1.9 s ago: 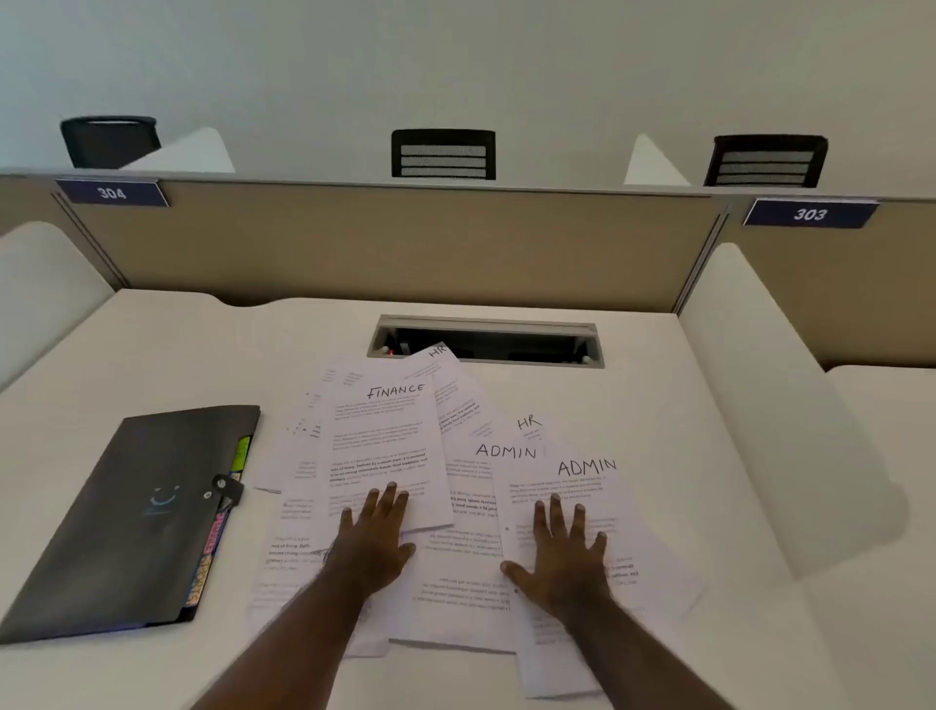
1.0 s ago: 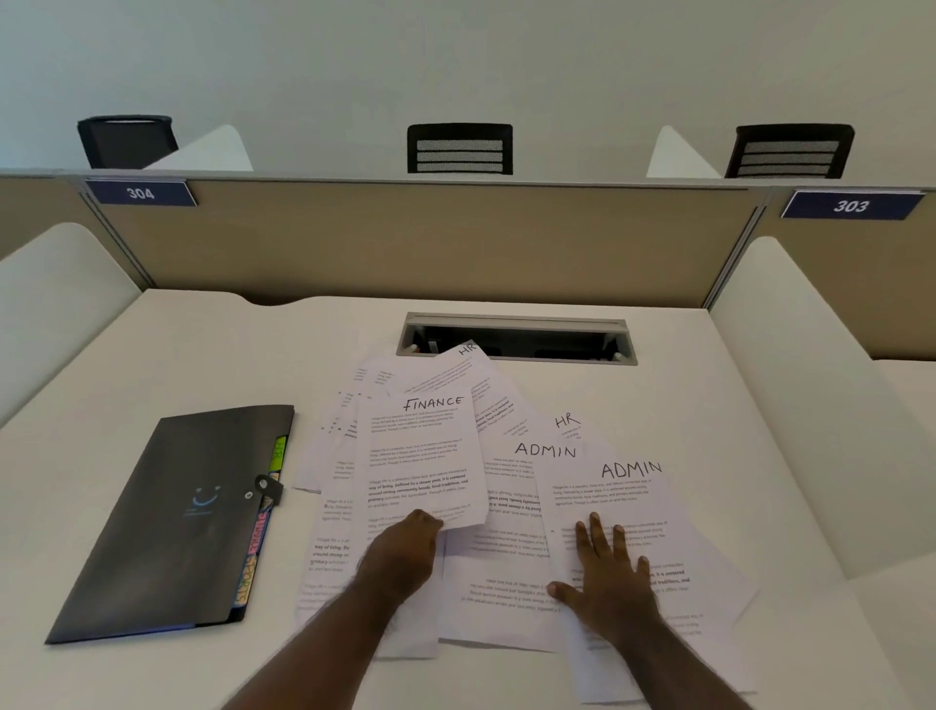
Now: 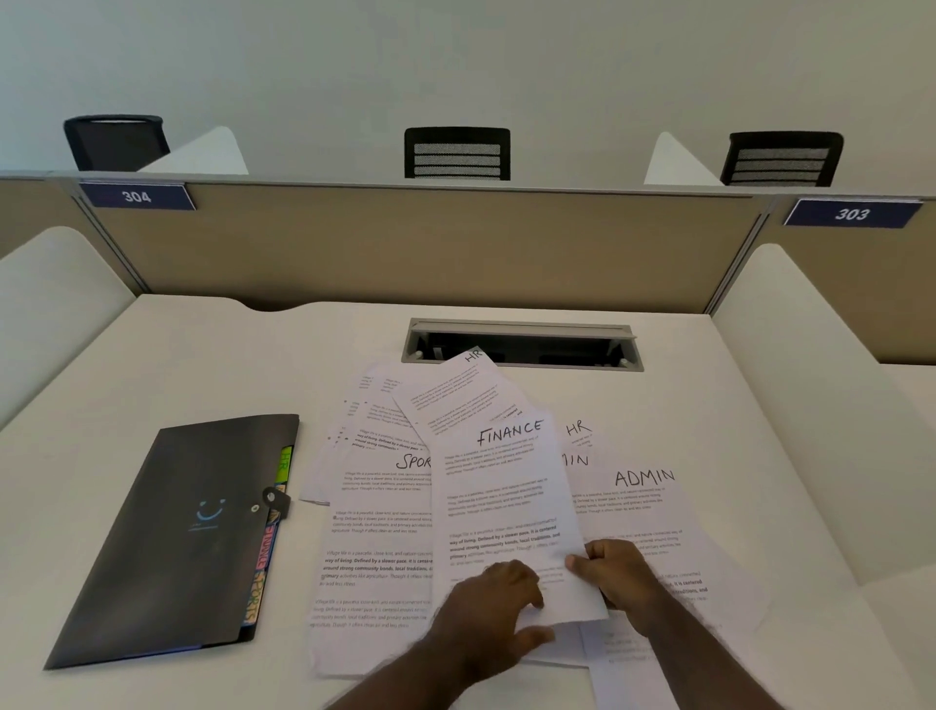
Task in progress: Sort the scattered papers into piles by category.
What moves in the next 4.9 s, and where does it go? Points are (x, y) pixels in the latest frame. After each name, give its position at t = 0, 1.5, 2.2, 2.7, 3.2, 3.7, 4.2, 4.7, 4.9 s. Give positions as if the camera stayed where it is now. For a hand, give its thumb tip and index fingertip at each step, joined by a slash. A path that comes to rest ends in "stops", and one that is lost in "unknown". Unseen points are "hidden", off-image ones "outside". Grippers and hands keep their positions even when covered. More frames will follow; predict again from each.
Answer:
FINANCE sheet with large heading: (512, 520) (651, 504) (660, 508) (653, 516) (630, 510) (607, 506) stops
HR sheet: (465, 407) (465, 407) (465, 407) (465, 407) (466, 402) (503, 395) (586, 434) stops
SPORTS sheet with large heading: (377, 556) (402, 570) (485, 586) (488, 571) stops
ADMIN sheet with small bold heading: hidden (381, 446) (381, 446) (381, 446) (381, 446) (381, 446) (400, 452) (401, 459) (413, 480)
left hand: (546, 617)/(537, 591) (359, 549)/(346, 549) (455, 554)/(461, 549) (380, 485)/(369, 472) (480, 482)/(464, 447) (516, 500)/(512, 467) (398, 472)/(349, 456) (360, 471)/(358, 470) (387, 515)/(391, 501)
right hand: (567, 561)/(572, 568) (670, 562)/(679, 564) (690, 576)/(690, 569) (686, 584)/(683, 584) (666, 575)/(666, 578) (646, 582)/(642, 576) stops

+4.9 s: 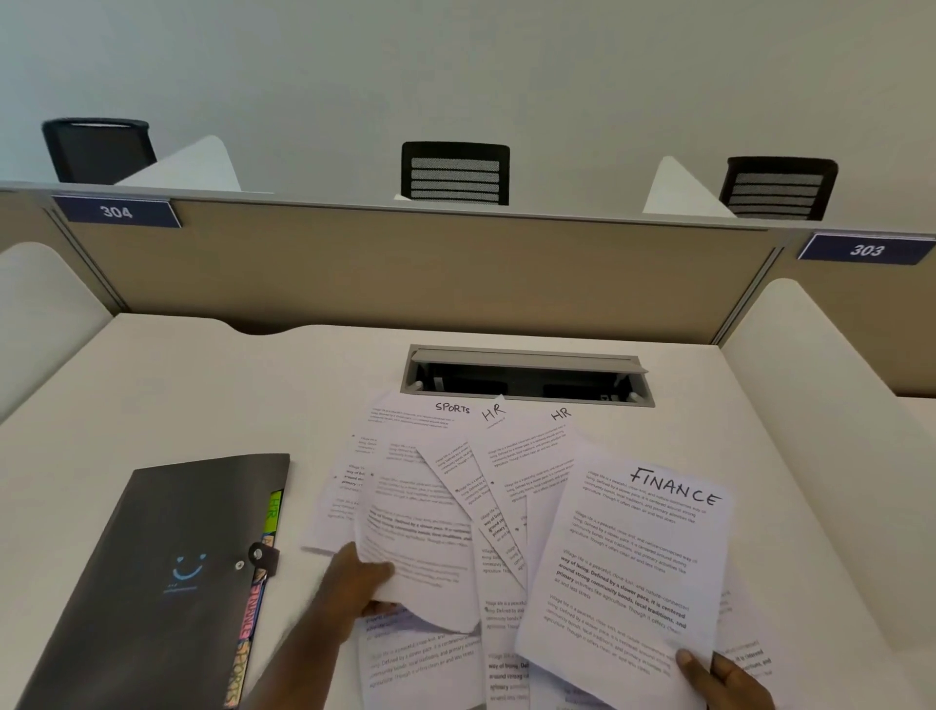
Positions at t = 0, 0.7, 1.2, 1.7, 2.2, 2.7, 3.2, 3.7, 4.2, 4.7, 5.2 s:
FINANCE sheet with large heading: (629, 578) (551, 579) (456, 588) (448, 593) (416, 585) (414, 587) (416, 589) (417, 592) (414, 591) (403, 594) (404, 590)
ADMIN sheet: (731, 632) (731, 632) (749, 677) (859, 697) outside stops
ADMIN sheet with upside-down text: (556, 613) (556, 613) (556, 613) (556, 613) (642, 641) (649, 650) (767, 560) (894, 635) outside stops
HR sheet: (529, 468) (529, 468) (529, 468) (529, 468) (529, 468) (529, 468) (529, 468) (529, 468) (601, 538) (596, 521) (746, 503)
ADMIN sheet with small bold heading: (417, 534) (475, 572) stops
left hand: (387, 574)/(391, 556) (450, 576)/(421, 552) (402, 620)/(401, 592) (391, 623)/(388, 598) (363, 624)/(360, 601) (362, 621)/(356, 601) (363, 621)/(357, 599) (363, 627)/(358, 605) (361, 630)/(355, 608) (352, 636)/(347, 610) (351, 631)/(348, 609)
right hand: (668, 662)/(670, 655) (601, 640)/(601, 636) (629, 679)/(677, 619) (705, 637)/(705, 622) (594, 666)/(622, 587) outside/(572, 646) (753, 553)/(767, 510) (733, 589)/(738, 542) (585, 618)/(583, 552) (604, 567)/(588, 530) (799, 531)/(779, 482)

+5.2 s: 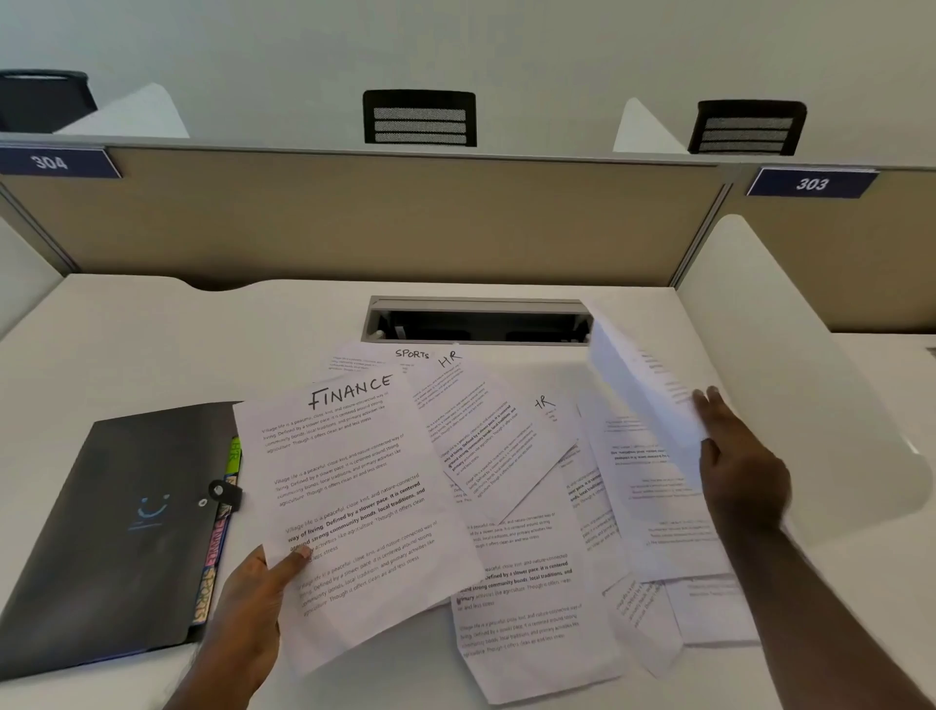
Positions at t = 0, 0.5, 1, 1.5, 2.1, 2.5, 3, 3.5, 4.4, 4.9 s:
FINANCE sheet with large heading: (357, 512) (351, 510) (301, 518) (294, 525) (309, 518) (309, 521) (320, 522) (321, 520) (328, 510) (303, 526)
HR sheet: (651, 403) (645, 461) (643, 463) (643, 463) (643, 463) (643, 463) (643, 463) (643, 463) hidden hidden
HR sheet: (480, 435) (480, 435) (474, 430) (459, 420) (622, 336) (665, 461) (646, 397) stops
SPORTS sheet with large heading: (529, 578) (529, 578) (529, 578) (529, 578) (529, 578) (529, 578) (501, 571) (502, 564) (587, 487) (587, 487)
left hand: (305, 547)/(304, 531) (299, 546)/(298, 527) (255, 560)/(252, 541) (254, 570)/(251, 552) (267, 561)/(259, 537) (268, 561)/(259, 539) (277, 563)/(270, 539) (276, 560)/(269, 536) (284, 549)/(280, 528) (258, 561)/(251, 542)
right hand: (711, 434)/(699, 394) (643, 550)/(633, 500) (485, 519)/(494, 466) (510, 480)/(499, 450) (718, 408)/(712, 378) (663, 509)/(663, 486) (519, 580)/(572, 513) (553, 559)/(584, 501) (463, 529)/(501, 474) (453, 523)/(493, 465)

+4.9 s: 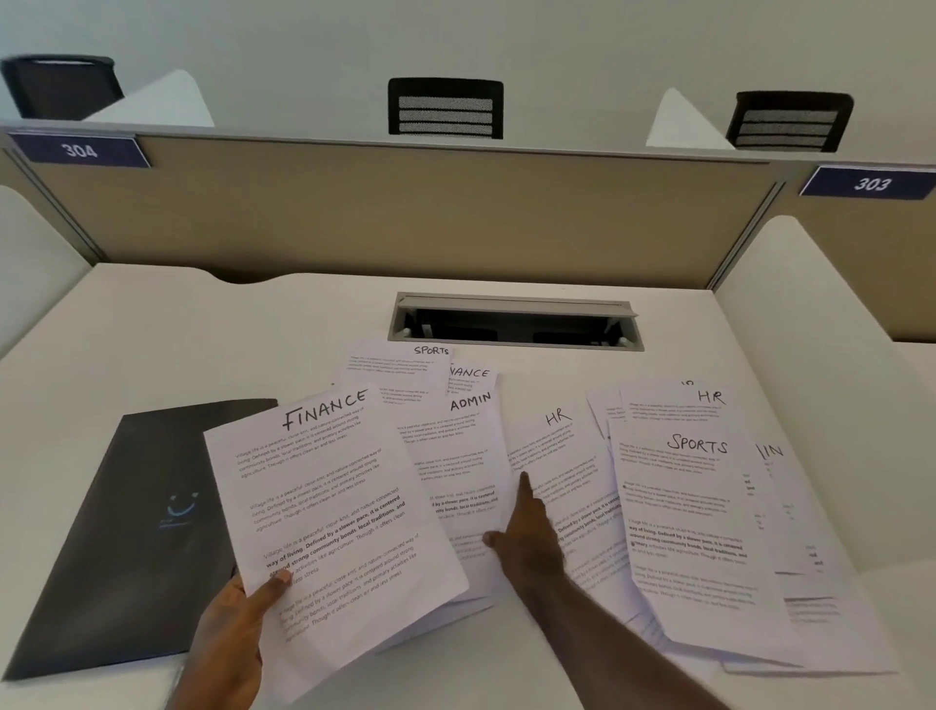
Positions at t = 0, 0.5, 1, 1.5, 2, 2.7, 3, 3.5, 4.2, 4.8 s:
FINANCE sheet with large heading: (333, 533) (333, 516) (332, 521) (337, 517) (327, 521) (341, 520) (355, 519) (386, 528) (402, 532) (389, 524)
HR sheet: (573, 505) (573, 505) (539, 593) (535, 564) stops
ADMIN sheet with small bold heading: (461, 483) (457, 473) (574, 467) (658, 496) (671, 492) stops
FINANCE sheet: (471, 381) (471, 381) (471, 381) (471, 381) (471, 381) (559, 429) (620, 381) (435, 543) (412, 540) (386, 524)
left hand: (289, 569)/(281, 547) (292, 556)/(287, 531) (292, 561)/(285, 537) (296, 557)/(288, 531) (287, 566)/(284, 547) (297, 561)/(297, 539) (309, 559)/(313, 539) (366, 567)/(381, 549) (356, 563)/(351, 543) (342, 556)/(335, 537)
right hand: (484, 533)/(526, 475) (509, 511)/(518, 508) (644, 496)/(654, 495) (666, 516)/(692, 489) (521, 512)/(570, 464) (628, 446)/(628, 448) (699, 432)/(701, 427) (519, 558)/(522, 551) (533, 498)/(534, 479) (531, 475)/(556, 420)

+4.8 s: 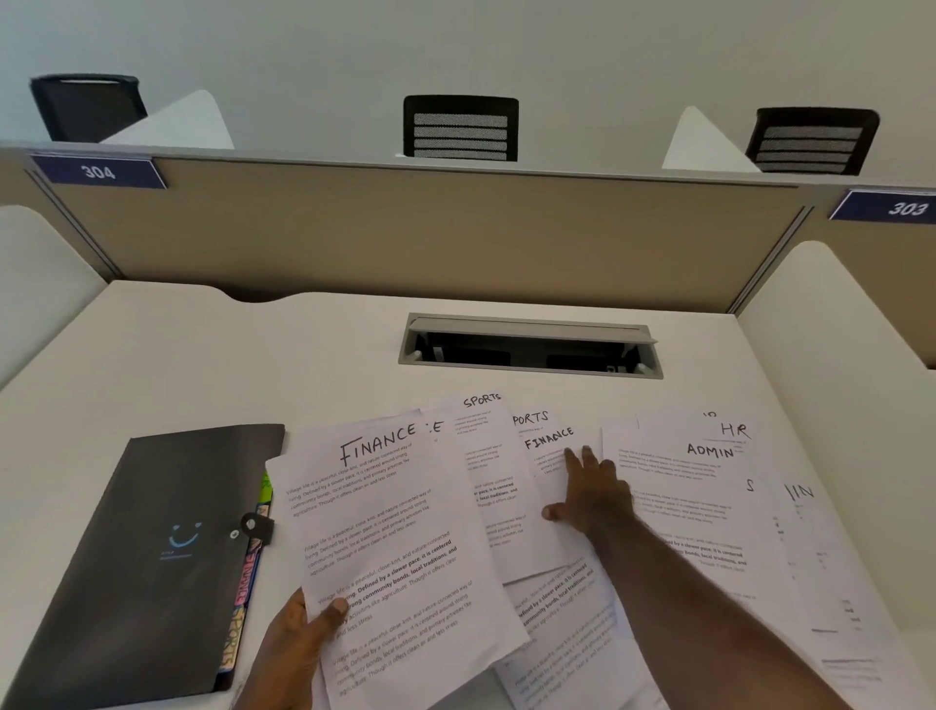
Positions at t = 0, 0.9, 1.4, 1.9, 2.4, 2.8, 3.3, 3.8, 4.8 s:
FINANCE sheet with large heading: (395, 564) (379, 565) (367, 567) (373, 564) (314, 545) (317, 560) (354, 568) (394, 570) (406, 583)
FINANCE sheet: (392, 564) (372, 569) (359, 573) (361, 575) (302, 556) (307, 564) (345, 563) (390, 564) (398, 587)
SPORTS sheet with small heading: (505, 490) (482, 491) (532, 454) (640, 481) (452, 556) (302, 585) stops
SPORTS sheet: hidden hidden (505, 481) (590, 506) (718, 575) stops
FINANCE sheet with bold heading: (563, 476) (563, 476) (563, 476) (563, 476) (563, 476) (563, 476) (480, 457) (477, 461) (573, 382)
left hand: (345, 599)/(339, 577) (330, 595)/(321, 573) (321, 607)/(315, 581) (323, 598)/(321, 572) (273, 599)/(276, 563) (273, 611)/(270, 582) (324, 620)/(312, 589) (344, 607)/(339, 590) (352, 618)/(346, 600)
right hand: (545, 512)/(571, 452) (511, 525)/(541, 500) (594, 490)/(601, 495) (708, 524)/(707, 520) (493, 544)/(488, 553) (506, 500)/(505, 454) (503, 493)/(487, 431) (503, 490)/(488, 449) (608, 283)/(610, 278)

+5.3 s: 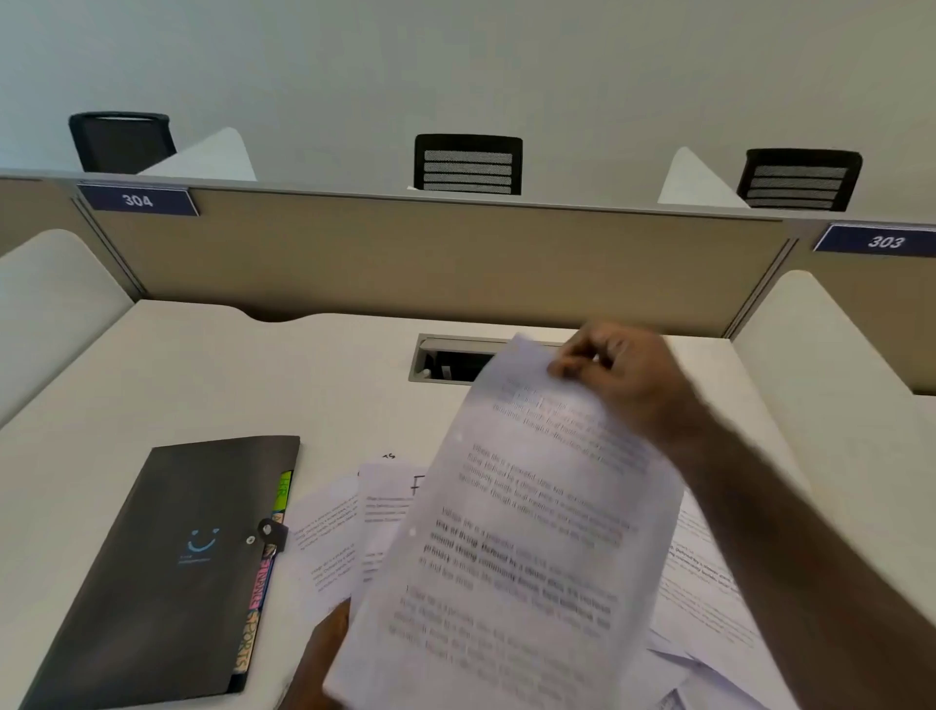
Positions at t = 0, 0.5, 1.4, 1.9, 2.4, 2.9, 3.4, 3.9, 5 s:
FINANCE sheet with large heading: (431, 602) (451, 615) (459, 609) (477, 602) (482, 598) (459, 613) (279, 528) (275, 529) (279, 540)
HR sheet: (547, 593) (547, 593) (547, 593) (547, 593) (547, 593) (547, 593) (556, 597) (575, 537) (457, 577)
FINANCE sheet: (423, 593) (436, 600) (467, 609) (485, 603) (490, 598) (460, 610) (277, 525) (273, 525) (277, 536)
FINANCE sheet with bold heading: (519, 542) (494, 608) (503, 606) (520, 609) (519, 611) (469, 613) (280, 523) (277, 525) (279, 534)
right hand: (549, 368)/(559, 370) (516, 486)/(495, 484) (541, 547)/(548, 530) (569, 581)/(573, 582) (563, 606)/(566, 588) (551, 586)/(554, 576) outside/(571, 620) (593, 598)/(603, 560) (560, 584)/(586, 535)

